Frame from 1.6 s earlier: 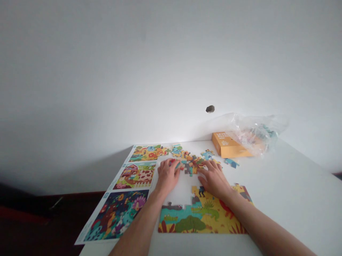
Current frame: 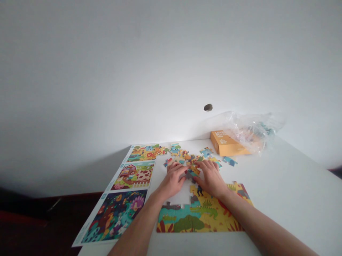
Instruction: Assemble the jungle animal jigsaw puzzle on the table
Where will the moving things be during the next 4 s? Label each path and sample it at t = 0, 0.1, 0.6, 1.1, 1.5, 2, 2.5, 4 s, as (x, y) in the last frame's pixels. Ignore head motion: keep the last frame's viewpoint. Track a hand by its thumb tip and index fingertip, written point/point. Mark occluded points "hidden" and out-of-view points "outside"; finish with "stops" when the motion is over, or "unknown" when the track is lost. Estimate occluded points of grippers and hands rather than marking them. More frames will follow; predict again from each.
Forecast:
yellow, teal and grey puzzle piece: (192, 173) (192, 173) (192, 172) (190, 174) (190, 176) (188, 178) (186, 180) (187, 191)
left hand: (184, 176)/(192, 166) (184, 176)/(192, 166) (188, 173)/(190, 166) (189, 174)/(189, 169) (190, 174)/(190, 173) (185, 171)/(184, 175) (188, 176)/(190, 172) (187, 183)/(187, 184)
right hand: (196, 177)/(194, 164) (196, 176)/(194, 163) (192, 179)/(192, 161) (195, 172)/(191, 168) (197, 170)/(191, 168) (195, 172)/(196, 178) (193, 179)/(195, 181) (196, 181)/(195, 185)

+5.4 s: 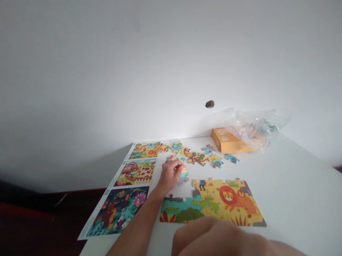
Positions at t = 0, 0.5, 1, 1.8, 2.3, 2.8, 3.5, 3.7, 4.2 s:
yellow, teal and grey puzzle piece: (183, 175) (185, 174) (182, 171) (179, 166) (195, 167) (193, 166) stops
coral and teal striped puzzle piece: (170, 159) (170, 159) (170, 159) (171, 159) (172, 159) (171, 159) (176, 156) (178, 156) (187, 158)
left hand: (181, 166)/(183, 168) (182, 166)/(184, 169) (180, 164)/(182, 166) (175, 160)/(178, 160) (173, 162)/(170, 153) (171, 162)/(168, 153) (174, 156)/(172, 157) (175, 157)/(174, 159) (188, 168)/(185, 163)

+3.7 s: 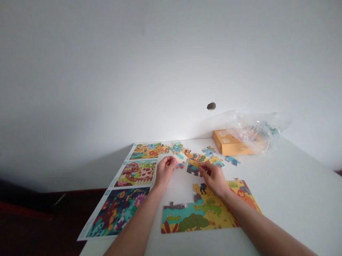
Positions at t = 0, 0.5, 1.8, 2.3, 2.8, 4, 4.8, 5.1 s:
coral and teal striped puzzle piece: (180, 157) (188, 160) hidden hidden hidden hidden hidden hidden
left hand: (177, 159)/(175, 161) (190, 170)/(186, 165) (171, 167)/(177, 161) (170, 168)/(177, 162) (175, 168)/(178, 162) (185, 172)/(184, 160) (185, 172)/(182, 162) (185, 173)/(182, 165)
right hand: (200, 168)/(200, 172) (199, 168)/(200, 173) outside unknown

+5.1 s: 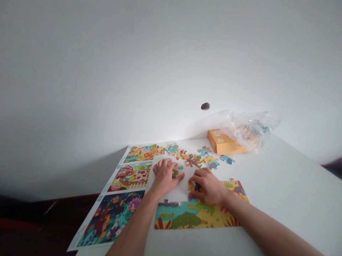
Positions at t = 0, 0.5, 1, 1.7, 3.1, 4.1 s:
green, teal and red puzzle piece: (177, 171) (187, 176) (187, 176) (179, 171) (184, 170) (174, 168)
brown branch puzzle piece: (192, 161) (192, 161) (192, 161) (193, 160) (184, 165) (173, 163)
orange and brown puzzle piece: (199, 160) (199, 160) (199, 160) (200, 160) hidden (190, 165)
left hand: (181, 175)/(178, 166) (184, 171)/(187, 170) (182, 170)/(185, 167) (172, 164)/(172, 161) (183, 176)/(185, 167) (175, 169)/(175, 162)
right hand: (189, 195)/(190, 185) (193, 177)/(195, 181) (195, 174)/(199, 181) (201, 173)/(197, 167) (197, 179)/(188, 172) (197, 176)/(194, 167)

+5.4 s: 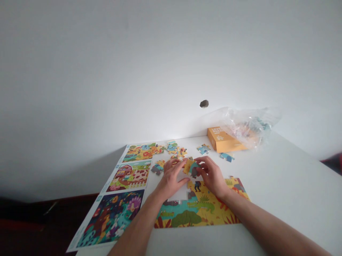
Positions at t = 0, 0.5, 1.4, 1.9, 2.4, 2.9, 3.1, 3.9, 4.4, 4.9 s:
grey hippo puzzle piece: (191, 168) (187, 167) (186, 171) (183, 183) (183, 188) (182, 190) stops
left hand: (187, 178)/(186, 159) (181, 169)/(184, 159) (179, 169)/(183, 163) (178, 179)/(180, 177) (182, 183)/(183, 179) (180, 182)/(184, 181) (182, 184)/(184, 182) (189, 206)/(187, 183) (193, 207)/(188, 180) (193, 204)/(185, 182)
right hand: (200, 168)/(196, 162) (198, 170)/(193, 161) (196, 171)/(194, 169) (193, 183)/(193, 183) (193, 184)/(191, 185) (197, 182)/(192, 176) stops

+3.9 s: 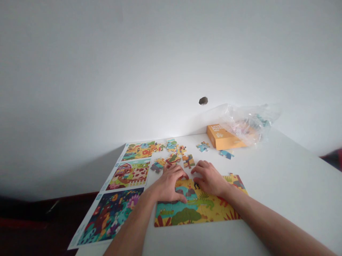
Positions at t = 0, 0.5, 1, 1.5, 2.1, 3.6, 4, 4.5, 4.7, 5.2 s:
partly assembled jungle puzzle: (201, 201) (201, 201) (201, 201) (201, 201) (201, 201) (205, 197) (206, 195) (207, 197) (207, 197) (210, 197)
left hand: (189, 204)/(187, 181) (192, 204)/(188, 177) (192, 201)/(184, 179) (189, 199)/(182, 181) (187, 198)/(181, 181) (180, 175)/(183, 176) (181, 175)/(185, 178) (182, 176)/(189, 179) (181, 176)/(190, 179) (180, 173)/(188, 177)
right hand: (197, 179)/(192, 174) (197, 179)/(192, 174) (197, 180)/(192, 175) (196, 179)/(192, 174) (196, 179)/(192, 174) (179, 236)/(170, 211) (182, 232)/(170, 206) (182, 229)/(172, 207) stops

